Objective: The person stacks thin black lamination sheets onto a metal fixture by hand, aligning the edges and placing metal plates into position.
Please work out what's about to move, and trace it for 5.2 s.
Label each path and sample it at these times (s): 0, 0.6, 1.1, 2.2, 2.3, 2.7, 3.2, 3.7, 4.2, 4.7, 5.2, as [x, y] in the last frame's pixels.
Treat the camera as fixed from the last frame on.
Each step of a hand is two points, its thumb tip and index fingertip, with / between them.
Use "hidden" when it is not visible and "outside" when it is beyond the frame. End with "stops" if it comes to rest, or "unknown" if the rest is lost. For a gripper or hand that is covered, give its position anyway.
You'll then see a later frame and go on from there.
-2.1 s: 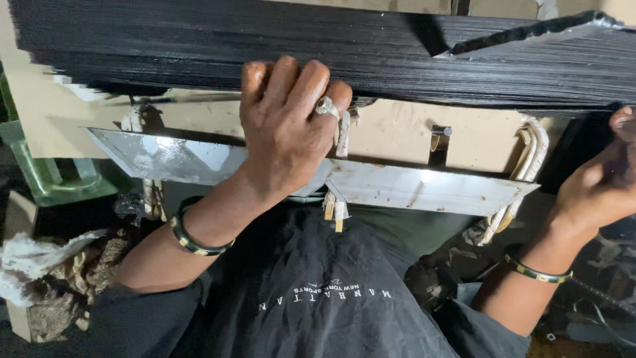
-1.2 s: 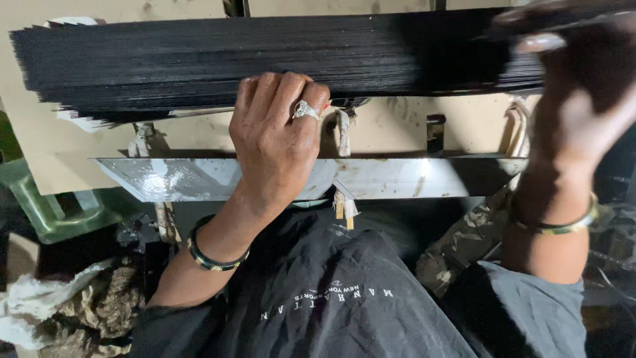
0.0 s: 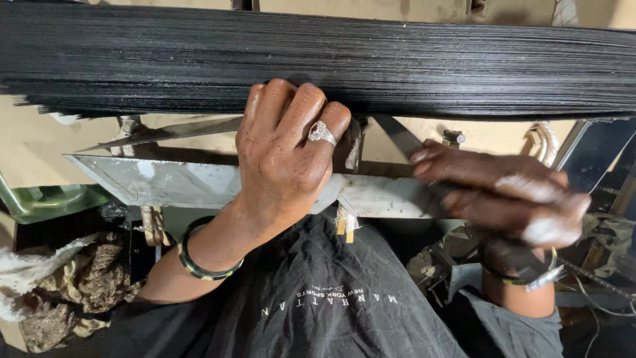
knife with black taped handle: [462, 196] [538, 128] [610, 65] stops
thin notched steel lamination sheet: [358, 114] [361, 133] [360, 158] [383, 137] [382, 134] [369, 121] [371, 117] [389, 89] hidden hidden hidden
thin notched steel lamination sheet: [343, 187] [343, 187] [343, 187] [343, 187] [343, 187] [343, 187] [343, 187] [343, 187] [343, 187] [343, 187] [362, 182]
left hand: [327, 113]/[339, 109] [334, 138]/[335, 130] [233, 174]/[232, 164] [149, 158]/[158, 183] [150, 156]/[157, 179] [149, 136]/[158, 166] [134, 147]/[146, 161] [200, 129]/[209, 107] [221, 176]/[217, 141] [278, 202]/[268, 170] [340, 229]/[334, 178]
right hand: [509, 220]/[496, 185] [540, 150]/[540, 127] [586, 155]/[624, 149] [580, 136]/[571, 145] [578, 134]/[571, 141] [553, 136]/[561, 133] [558, 122]/[556, 134] [586, 129]/[578, 116] [550, 126]/[544, 113] [508, 182]/[513, 159] [378, 216]/[386, 177]

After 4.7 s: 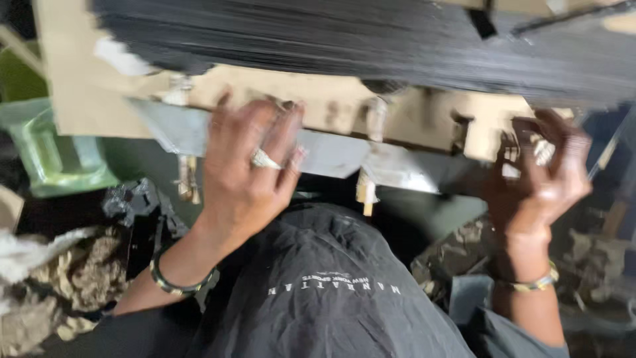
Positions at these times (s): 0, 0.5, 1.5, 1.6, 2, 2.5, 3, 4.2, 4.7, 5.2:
thin notched steel lamination sheet: [366, 157] [374, 153] [339, 146] [317, 121] [311, 80] [311, 82] [323, 76] [370, 90] [367, 76] [353, 88]
left hand: [303, 146]/[304, 100] [353, 187]/[353, 134] [147, 110]/[137, 116] [75, 80]/[50, 75] [64, 34]/[56, 36] [66, 41]/[56, 22] [66, 24]/[71, 27] [343, 77]/[336, 79] [253, 66]/[251, 59] [246, 57]/[237, 69]
right hand: [506, 153]/[510, 129] [389, 178]/[398, 140] [438, 177]/[445, 169] [433, 166]/[435, 157] [407, 120]/[412, 115] [404, 122]/[406, 114] [401, 112]/[403, 109] [418, 81]/[425, 93] [461, 103]/[457, 86] [457, 102]/[450, 100]

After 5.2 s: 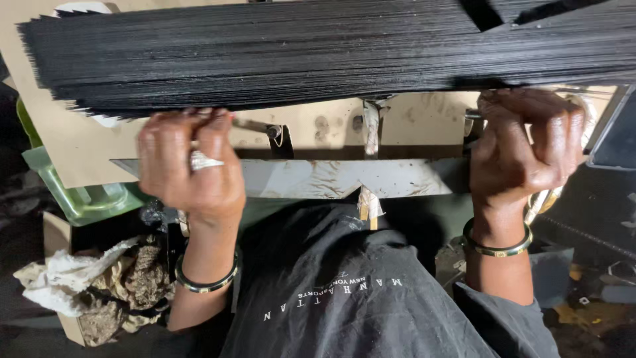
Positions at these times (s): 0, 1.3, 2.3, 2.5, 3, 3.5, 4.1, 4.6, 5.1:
thin notched steel lamination sheet: [362, 173] [358, 166] [362, 158] [337, 103] [367, 152] [381, 126] [382, 121] [385, 115] [391, 125]
left hand: [230, 100]/[223, 116] [342, 200]/[328, 149] [299, 171]/[293, 168] [239, 182]/[228, 172] [265, 191]/[255, 177] [338, 137]/[329, 134] [365, 126]/[365, 119] [373, 121]/[371, 117] [372, 125]/[373, 124]
right hand: [496, 102]/[486, 101] [382, 199]/[387, 147] [635, 166]/outside [540, 151]/[615, 121] [485, 135]/[543, 103] [620, 115]/outside outside/[635, 115] [635, 129]/outside outside

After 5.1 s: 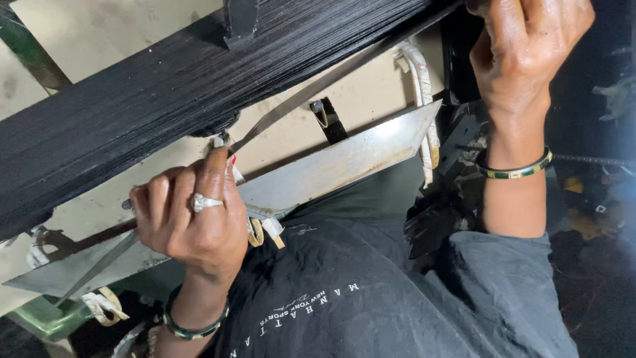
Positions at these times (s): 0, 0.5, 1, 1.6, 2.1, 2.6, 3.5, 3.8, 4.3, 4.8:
knife with black taped handle: [240, 16] [240, 16] [240, 16] [240, 16] [240, 16] [240, 16] [240, 16] [240, 16] [240, 16] outside
thin notched steel lamination sheet: [253, 131] [247, 114] [237, 125] [236, 127] [245, 115] [223, 112] [240, 118] [240, 118] [215, 126] [209, 126]
left hand: [214, 144]/[217, 142] [214, 134]/[208, 138] [202, 161]/[194, 159] [208, 155]/[201, 154] [209, 136]/[211, 131] [196, 129]/[186, 125] [197, 136]/[189, 143] [196, 141]/[189, 143] [195, 130]/[183, 133] [195, 140]/[184, 130]
right hand: [511, 27]/[495, 14] [488, 4]/outside [441, 19]/[489, 4] [421, 28]/[476, 6] [413, 26]/[462, 17] outside [484, 3]/outside outside [502, 0]/outside [363, 18]/outside

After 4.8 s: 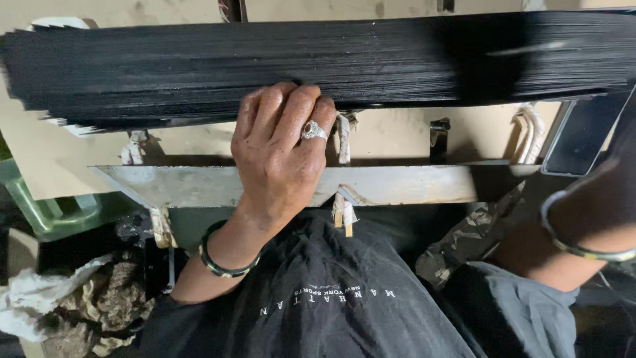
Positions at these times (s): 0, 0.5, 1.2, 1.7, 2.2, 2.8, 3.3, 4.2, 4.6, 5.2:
knife with black taped handle: [571, 43] [489, 129] [434, 160] hidden hidden [488, 43] [488, 43] hidden hidden hidden
thin notched steel lamination sheet: [343, 109] [339, 97] [334, 96] [342, 109] [328, 110] [329, 111] [335, 117] hidden hidden hidden
left hand: [318, 115]/[322, 103] [328, 88]/[318, 87] [312, 100]/[316, 92] [318, 107]/[316, 108] [185, 137]/[190, 134] [161, 150]/[168, 147] [170, 126]/[161, 155] [324, 209]/[319, 163] [322, 210]/[316, 160] [326, 211]/[313, 166]
right hand: [543, 82]/[556, 67] [479, 118]/[498, 113] [432, 159]/[422, 151] [503, 67]/[541, 40] [558, 110]/[549, 96] [545, 98]/[544, 114] [525, 102]/[525, 116] [365, 203]/[371, 163] [356, 204]/[380, 168] [365, 200]/[380, 158]

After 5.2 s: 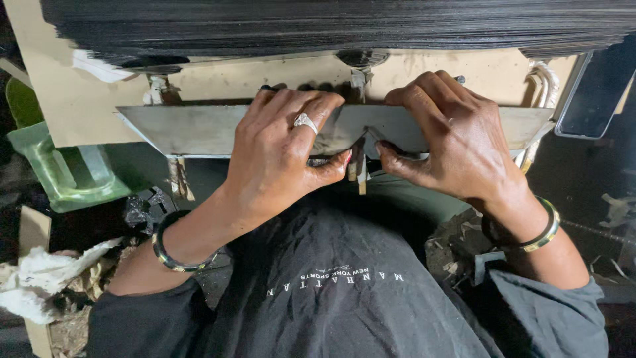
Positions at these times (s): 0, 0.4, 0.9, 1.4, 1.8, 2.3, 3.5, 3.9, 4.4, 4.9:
knife with black taped handle: hidden hidden hidden hidden hidden hidden [511, 50] [514, 28] [498, 5] hidden
thin notched steel lamination sheet: [366, 117] [368, 132] [335, 126] [309, 60] [328, 71] [360, 70] [367, 50] [365, 44] [366, 47] [363, 55]
left hand: [344, 155]/[336, 99] [336, 149]/[348, 128] [129, 107]/[107, 117] [75, 53]/[69, 55] [82, 65]/[81, 55] [126, 80]/[108, 84] [352, 43]/[355, 28] [353, 33]/[358, 18] [346, 39]/[353, 32] [344, 41]/[347, 35]
right hand: [383, 147]/[400, 101] [393, 146]/[403, 130] [422, 141]/[418, 125] [422, 97]/[424, 89] [421, 92]/[415, 79] [444, 63]/[457, 67] [485, 93]/[494, 94] [490, 78]/[515, 58] [467, 87]/[448, 87] [563, 36]/[566, 36]

